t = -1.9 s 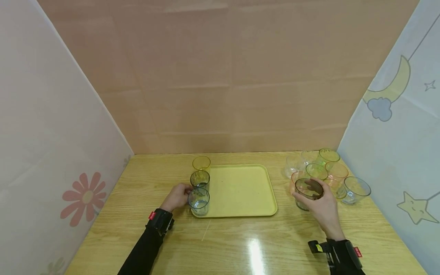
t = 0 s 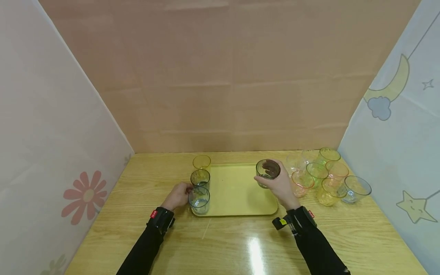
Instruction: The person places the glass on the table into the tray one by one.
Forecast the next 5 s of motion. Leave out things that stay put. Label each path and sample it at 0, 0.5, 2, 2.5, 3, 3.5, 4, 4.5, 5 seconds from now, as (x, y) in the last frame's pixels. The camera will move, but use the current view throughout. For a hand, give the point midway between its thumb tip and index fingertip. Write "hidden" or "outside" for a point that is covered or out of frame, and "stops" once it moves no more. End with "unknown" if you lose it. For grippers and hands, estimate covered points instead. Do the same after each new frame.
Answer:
smoky gray glass: (267, 173) (256, 170) (227, 164) (222, 165) stops
right hand: (268, 170) (256, 166) (226, 162) (222, 164) (219, 163) (221, 165) (221, 166) (227, 168) (235, 169)

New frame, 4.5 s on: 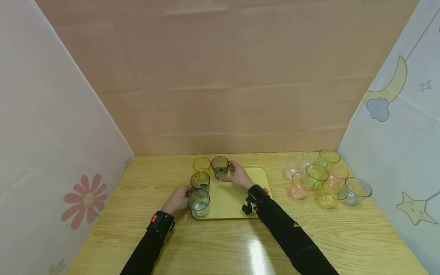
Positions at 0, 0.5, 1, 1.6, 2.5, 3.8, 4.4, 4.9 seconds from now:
right hand: (227, 170) (235, 171) (244, 168) (264, 165) (305, 165) (340, 186) (337, 191) (335, 190)

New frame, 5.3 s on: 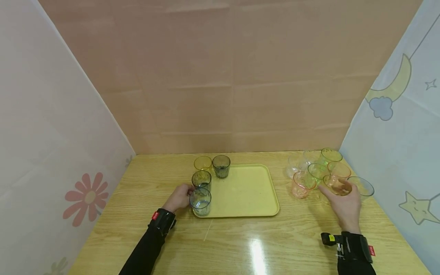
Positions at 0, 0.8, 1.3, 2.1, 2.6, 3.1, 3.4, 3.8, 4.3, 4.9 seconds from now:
yellow glass: (334, 189) (325, 182) (303, 177) (266, 176) (249, 178) (236, 179) (231, 181) (225, 183) (223, 182) (221, 183)
right hand: (337, 184) (326, 176) (303, 172) (265, 171) (247, 175) (234, 176) (229, 179) (225, 183) stops

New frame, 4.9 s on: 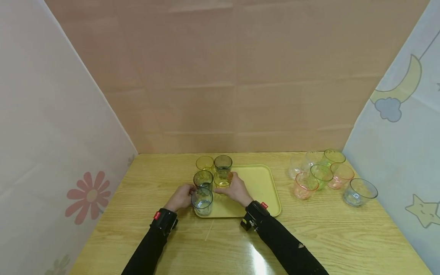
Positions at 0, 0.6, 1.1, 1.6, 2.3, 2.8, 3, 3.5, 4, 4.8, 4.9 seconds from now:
pink glass: (305, 186) (305, 186) (305, 186) (305, 186) (305, 186) (305, 186) (304, 185) (299, 185) (298, 186) (293, 184) (293, 185)
right hand: (225, 183) (232, 183) (243, 182) (265, 174) (308, 172) (316, 178) (315, 177) (306, 180) (302, 184) (294, 182) (294, 182)

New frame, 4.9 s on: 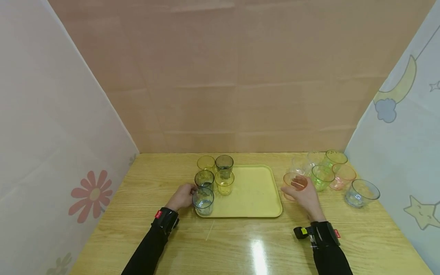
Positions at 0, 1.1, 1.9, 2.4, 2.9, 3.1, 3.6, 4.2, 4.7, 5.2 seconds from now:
pink glass: (294, 186) (270, 184) (248, 190) (233, 197) (226, 200) stops
right hand: (296, 182) (269, 182) (246, 191) (230, 200) (226, 202) (225, 203) (227, 203) (232, 205) (245, 197) (257, 185)

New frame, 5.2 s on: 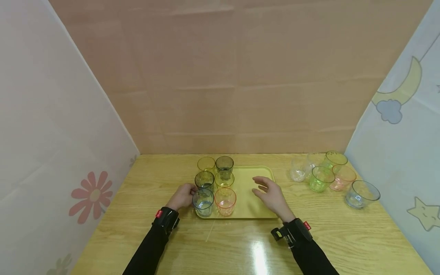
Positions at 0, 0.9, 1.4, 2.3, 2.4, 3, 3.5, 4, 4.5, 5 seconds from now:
pale blue glass: (362, 195) (362, 195) (362, 195) (362, 195) (362, 195) (361, 192) (362, 189) (356, 184) (343, 178) (312, 173)
right hand: (257, 186) (302, 172) (330, 170) (372, 182) (373, 184) (373, 191) (370, 186) (365, 178) (347, 171) (315, 170)

